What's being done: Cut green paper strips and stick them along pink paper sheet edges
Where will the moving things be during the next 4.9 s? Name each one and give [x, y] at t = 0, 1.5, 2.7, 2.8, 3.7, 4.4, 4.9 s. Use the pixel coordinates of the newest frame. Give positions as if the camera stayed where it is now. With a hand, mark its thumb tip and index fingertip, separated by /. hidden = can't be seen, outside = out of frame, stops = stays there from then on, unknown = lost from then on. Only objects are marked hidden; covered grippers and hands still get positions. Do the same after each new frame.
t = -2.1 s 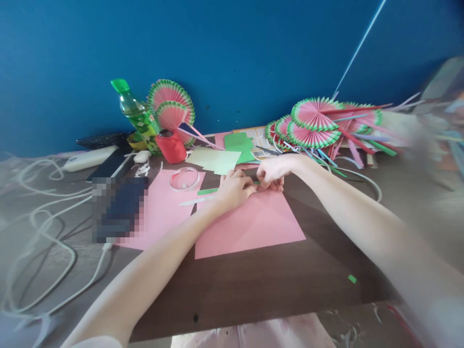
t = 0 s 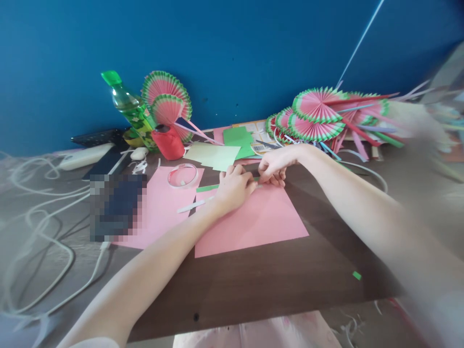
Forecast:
light green paper strip: [210, 199] [192, 205] [198, 199] [198, 200] [190, 205] [187, 206] [188, 209]
left hand: [255, 182]/[252, 185] [245, 187]/[240, 187] [235, 173]/[240, 182] [240, 175]/[243, 183] [241, 175]/[239, 182] [236, 174]/[241, 176] [236, 176]/[243, 177]
right hand: [259, 188]/[270, 184] [258, 192]/[270, 183] [252, 183]/[251, 183] [250, 181]/[250, 179] [237, 174]/[243, 178] [244, 170]/[237, 172] [242, 171]/[238, 177]

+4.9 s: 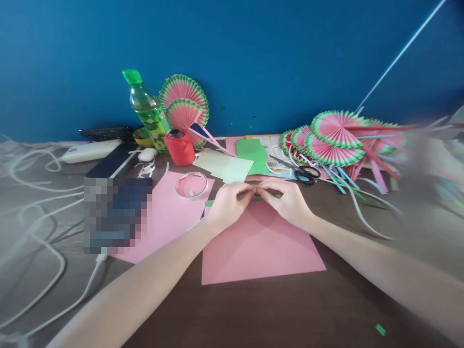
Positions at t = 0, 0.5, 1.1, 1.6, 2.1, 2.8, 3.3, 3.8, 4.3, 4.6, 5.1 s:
light green paper strip: [197, 224] [203, 219] [197, 223] [234, 191] [255, 187] [214, 205] [213, 197] [214, 198] [215, 196] [249, 187] [231, 189]
white tape backing strip: hidden hidden hidden hidden hidden hidden hidden hidden hidden [244, 182] [193, 169]
left hand: [251, 194]/[259, 195] [251, 194]/[258, 197] [249, 193]/[257, 193] [245, 185]/[251, 188] [249, 191]/[252, 181] [250, 193]/[257, 184] [252, 195]/[253, 197] [255, 196]/[254, 200] [253, 194]/[253, 200] [240, 182]/[241, 189] [177, 161]/[173, 167]
right hand: [259, 190]/[254, 195] [260, 192]/[253, 195] [263, 188]/[257, 189] [281, 173]/[278, 174] [269, 179]/[263, 167] [265, 186]/[262, 195] [261, 192]/[259, 196] [261, 196]/[259, 199] [261, 193]/[260, 197] [263, 188]/[264, 193] [263, 187]/[263, 191]

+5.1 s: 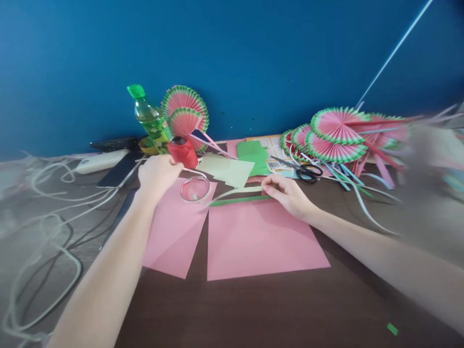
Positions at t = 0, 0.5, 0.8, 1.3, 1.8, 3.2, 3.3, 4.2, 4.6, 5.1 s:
light green paper strip: [233, 191] [229, 197] [230, 197] [250, 192] [257, 190] [250, 168] [251, 165] [296, 180] [282, 181] [292, 191]
white tape backing strip: [196, 173] [194, 179] [192, 181] [189, 184] stops
left hand: [181, 167]/[177, 172] [182, 167]/[186, 173] [215, 166]/[219, 167] [253, 195]/[258, 193] [251, 193]/[259, 187] [220, 165]/[222, 161] [219, 164]/[219, 160] [256, 195]/[251, 191] [254, 194]/[251, 190] [250, 194]/[251, 199]
right hand: [264, 187]/[265, 192] [262, 190]/[262, 194] [262, 190]/[262, 194] [262, 189]/[262, 195] [263, 186]/[263, 191] [281, 174]/[280, 170] [281, 173]/[283, 169] [263, 178]/[261, 198] [263, 186]/[261, 194] [258, 193]/[260, 198]

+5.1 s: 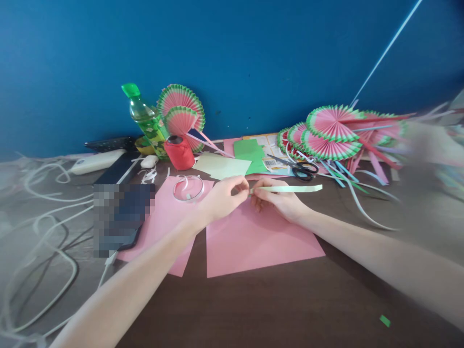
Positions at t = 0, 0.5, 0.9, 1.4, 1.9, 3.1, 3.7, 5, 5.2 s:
light green paper strip: [287, 189] [289, 194] [289, 196] [288, 194] [290, 196] [289, 196] [285, 191] [268, 203] [261, 201]
white tape backing strip: hidden hidden hidden hidden hidden [246, 188] [194, 175] [184, 184] [184, 184]
left hand: [245, 192]/[247, 197] [248, 193]/[247, 200] [246, 193]/[247, 200] [243, 191]/[246, 197] [243, 194]/[245, 199] [243, 189]/[243, 196] [180, 171]/[181, 174] [219, 207]/[223, 212] [210, 205]/[211, 209]
right hand: [253, 191]/[255, 196] [252, 193]/[255, 200] [253, 192]/[255, 199] [254, 190]/[255, 196] [252, 192]/[255, 201] [253, 190]/[254, 196] [253, 186]/[254, 192] [247, 211]/[237, 207] [254, 211]/[244, 206]

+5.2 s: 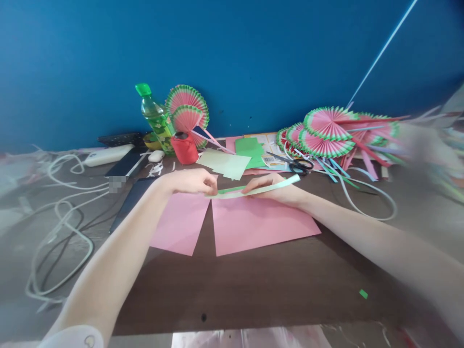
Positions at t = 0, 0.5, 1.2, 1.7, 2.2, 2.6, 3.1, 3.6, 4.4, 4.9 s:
light green paper strip: [257, 190] [267, 199] [254, 213] [253, 215] [252, 198] [251, 196] [250, 195] stops
pink sheet with green edge: [261, 217] [266, 217] [252, 205] [251, 206] [256, 221] stops
pale green paper sheet: [225, 162] [225, 162] [225, 162] [225, 162] [230, 171] stops
left hand: [212, 194]/[213, 198] [223, 202]/[222, 205] [220, 215]/[213, 219] [217, 216]/[217, 217] [215, 201]/[212, 204] [218, 194]/[212, 195] [221, 193]/[211, 194] [218, 194]/[210, 194] [219, 194]/[209, 195] [216, 190]/[205, 193]
right hand: [251, 199]/[243, 194] [282, 196]/[269, 202] [281, 214]/[284, 212] [277, 215]/[280, 213] [271, 200]/[277, 200] [269, 197]/[279, 196] stops

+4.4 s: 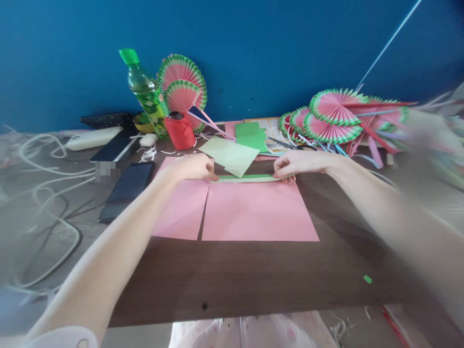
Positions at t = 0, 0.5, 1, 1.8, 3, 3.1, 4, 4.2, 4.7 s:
left hand: [218, 180]/[206, 181] [215, 176]/[203, 179] [216, 176]/[205, 180] [218, 180]/[206, 182] [216, 180]/[205, 177] [215, 180]/[211, 176] [223, 190]/[227, 183] [226, 191]/[228, 180] [229, 191]/[228, 180]

